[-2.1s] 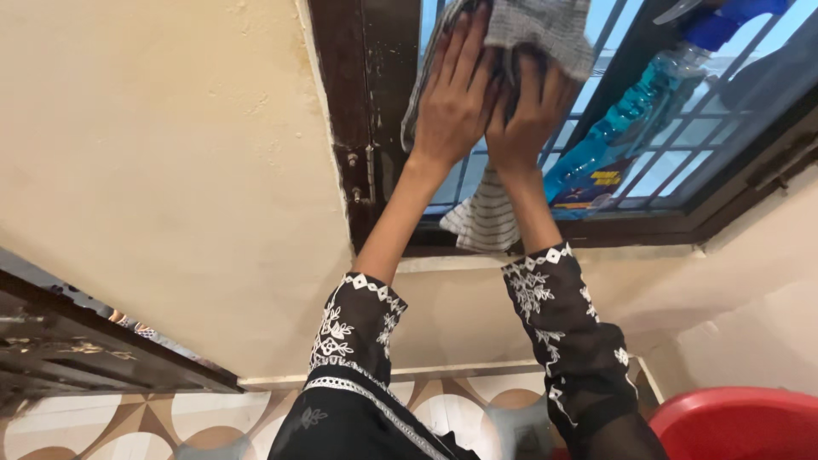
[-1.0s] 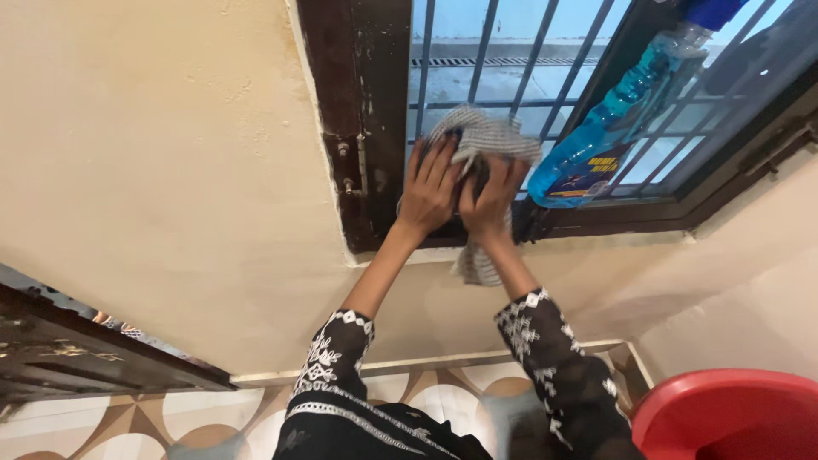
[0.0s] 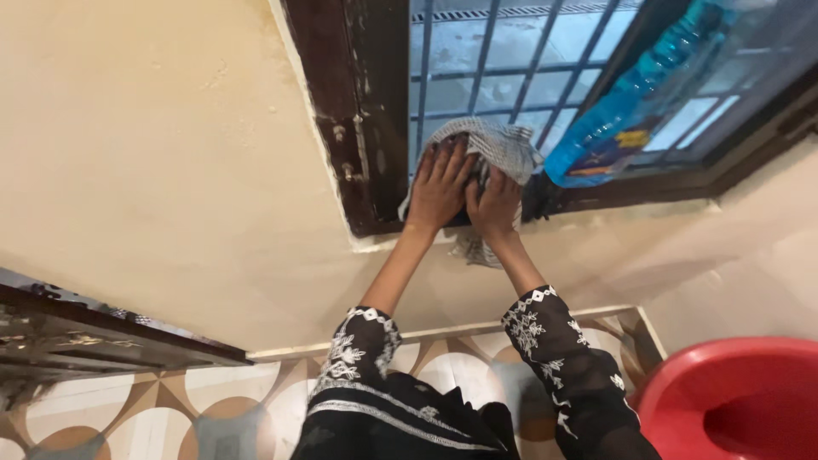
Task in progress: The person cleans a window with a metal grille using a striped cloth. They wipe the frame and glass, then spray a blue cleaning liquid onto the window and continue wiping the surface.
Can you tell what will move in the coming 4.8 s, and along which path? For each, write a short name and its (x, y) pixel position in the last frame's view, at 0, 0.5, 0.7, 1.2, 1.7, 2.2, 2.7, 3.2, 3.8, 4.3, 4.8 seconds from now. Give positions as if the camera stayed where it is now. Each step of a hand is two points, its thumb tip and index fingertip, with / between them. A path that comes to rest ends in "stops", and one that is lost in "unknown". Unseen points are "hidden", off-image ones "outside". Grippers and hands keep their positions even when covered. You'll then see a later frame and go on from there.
grey and white striped cloth: (478, 160) (498, 53) (497, 92) (479, 164) (511, 60) (501, 115) (467, 174) (505, 74) (487, 149) (468, 180) (504, 88)
left hand: (470, 178)/(472, 151) (489, 66)/(489, 18) (488, 108)/(491, 67) (475, 172)/(478, 143) (498, 67)/(508, 13) (495, 129)/(496, 90) (463, 183)/(475, 148) (503, 83)/(502, 35) (487, 160)/(492, 128) (466, 187)/(470, 154) (495, 101)/(490, 57)
right hand: (477, 180)/(494, 157) (496, 67)/(519, 19) (497, 111)/(520, 70) (482, 171)/(500, 141) (509, 72)/(546, 21) (499, 130)/(528, 93) (473, 189)/(486, 155) (507, 90)/(536, 49) (488, 164)/(509, 137) (476, 189)/(482, 158) (510, 100)/(538, 55)

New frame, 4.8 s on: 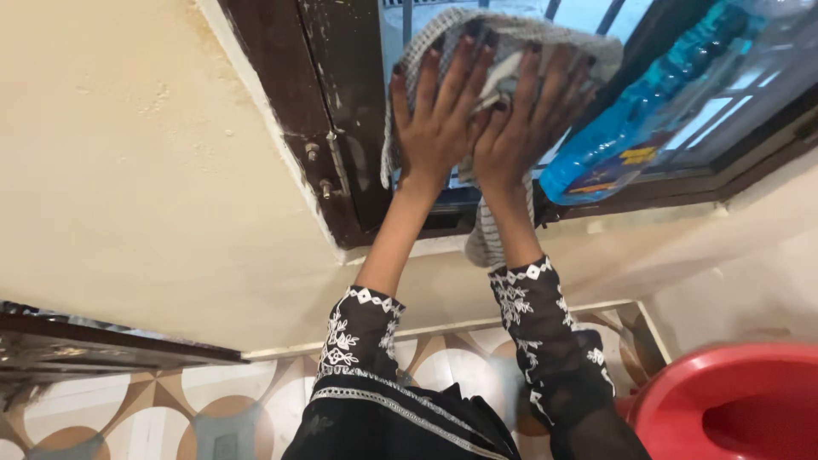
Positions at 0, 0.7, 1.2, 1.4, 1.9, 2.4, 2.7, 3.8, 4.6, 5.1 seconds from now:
grey and white striped cloth: (498, 83) (472, 186) (517, 5) (501, 31) (458, 185) (506, 21) (503, 41) (493, 30) (466, 191) (507, 41)
left hand: (489, 97)/(482, 49) (464, 190)/(467, 161) (499, 21)/outside (492, 51)/outside (453, 186)/(453, 157) (494, 28)/outside (493, 56)/outside (492, 43)/outside (460, 200)/(465, 171) (498, 56)/outside
right hand: (505, 97)/(536, 45) (481, 198)/(496, 163) (521, 23)/outside (511, 52)/outside (464, 187)/(481, 158) (511, 34)/outside (502, 65)/(540, 8) (496, 44)/outside (467, 204)/(479, 177) (510, 61)/(546, 3)

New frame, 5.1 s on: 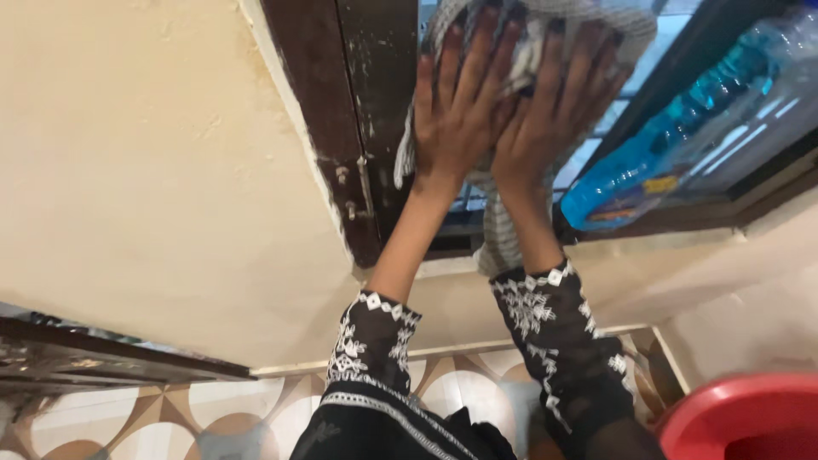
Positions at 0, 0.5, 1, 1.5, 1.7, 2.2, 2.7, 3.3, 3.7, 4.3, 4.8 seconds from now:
grey and white striped cloth: (521, 70) (478, 185) (485, 162) (502, 110) (484, 167) (467, 209) (541, 47) (501, 181) (488, 218) (475, 247) (465, 248)
left hand: (512, 84)/(509, 26) (476, 197)/(471, 167) (477, 171)/(479, 136) (493, 126)/(480, 81) (479, 178)/(468, 143) (458, 215)/(454, 183) (526, 63)/(519, 6) (494, 190)/(486, 158) (482, 223)/(478, 198) (471, 249)/(476, 232) (452, 224)/(447, 212)
right hand: (524, 89)/(559, 36) (482, 199)/(496, 171) (487, 169)/(500, 134) (506, 129)/(532, 85) (490, 178)/(506, 145) (478, 216)/(487, 184) (548, 55)/outside (509, 184)/(554, 161) (493, 221)/(528, 201) (493, 252)/(495, 237) (479, 243)/(488, 213)

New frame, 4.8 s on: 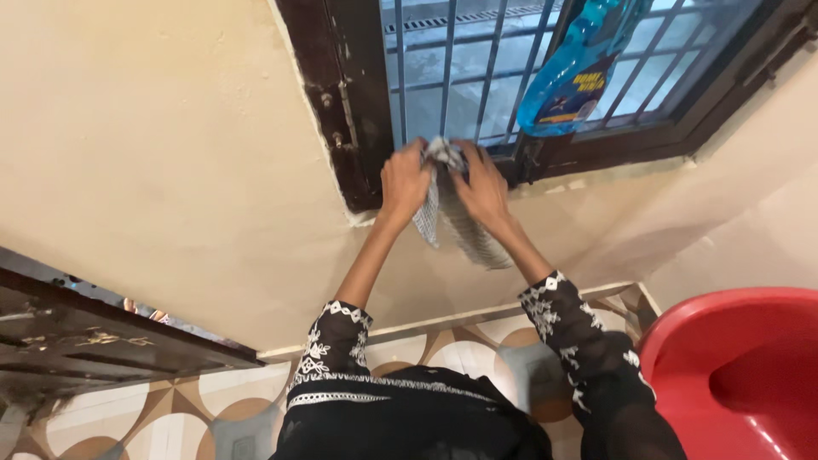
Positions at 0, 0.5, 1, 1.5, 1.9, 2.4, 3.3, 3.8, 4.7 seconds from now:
grey and white striped cloth: (444, 179) (433, 61) (451, 119) (446, 89) (447, 72) (447, 173) (458, 139) (467, 179) (468, 117)
left hand: (430, 159)/(425, 149) (397, 11)/outside (427, 125)/(431, 109) (425, 95)/(429, 75) (437, 77)/(436, 57) (444, 174)/(439, 159) (456, 136)/(451, 126) (463, 174)/(460, 168) (472, 117)/(467, 101)
right hand: (454, 171)/(459, 143) (476, 27)/(474, 4) (459, 127)/(451, 105) (464, 84)/(457, 63) (446, 71)/(454, 49) (446, 167)/(452, 154) (469, 141)/(468, 136) (469, 183)/(473, 171) (476, 108)/(479, 100)

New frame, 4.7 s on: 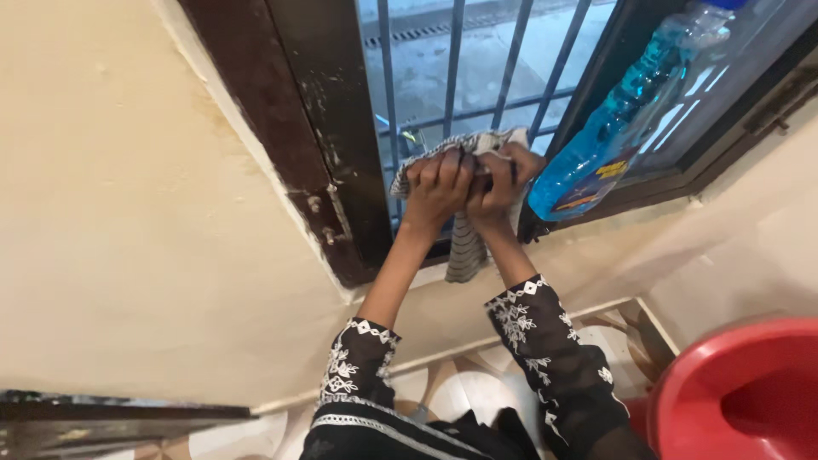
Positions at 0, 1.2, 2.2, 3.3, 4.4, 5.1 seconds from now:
grey and white striped cloth: (470, 172) (442, 123) (450, 83) (482, 167) (453, 214) (418, 214)
left hand: (474, 170)/(469, 154) (426, 110)/(415, 91) (447, 39)/outside (433, 184)/(444, 156) (348, 127)/(343, 92) (339, 131)/(349, 95)
right hand: (479, 163)/(483, 157) (444, 121)/(446, 106) (472, 39)/outside (451, 174)/(461, 137) (404, 217)/(399, 197) (396, 211)/(388, 196)

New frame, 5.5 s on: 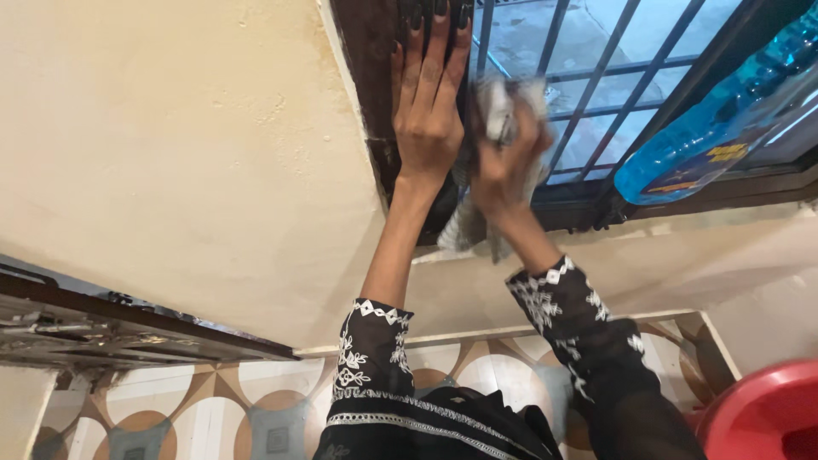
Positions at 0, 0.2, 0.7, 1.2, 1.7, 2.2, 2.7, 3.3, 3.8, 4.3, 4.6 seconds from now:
grey and white striped cloth: (501, 134) (514, 94) (502, 116) (481, 200) (513, 103) (500, 170) (503, 166) (525, 57) (539, 66) (535, 66) (501, 181)
left hand: (438, 73)/(462, 31) (445, 84)/(465, 41) (445, 81)/(461, 41) (443, 89)/(464, 50) (453, 95)/(469, 54) (445, 93)/(469, 52) (460, 95)/(476, 57) (446, 98)/(465, 58) (456, 89)/(477, 53) (458, 95)/(476, 64) (455, 101)/(474, 69)
right hand: (477, 130)/(478, 115) (487, 97)/(486, 71) (480, 124)/(479, 96) (473, 190)/(466, 163) (485, 103)/(488, 72) (476, 156)/(479, 129) (482, 151)/(487, 126) (494, 66)/(493, 25) (507, 77)/(504, 39) (504, 71)/(500, 37) (486, 178)/(482, 150)

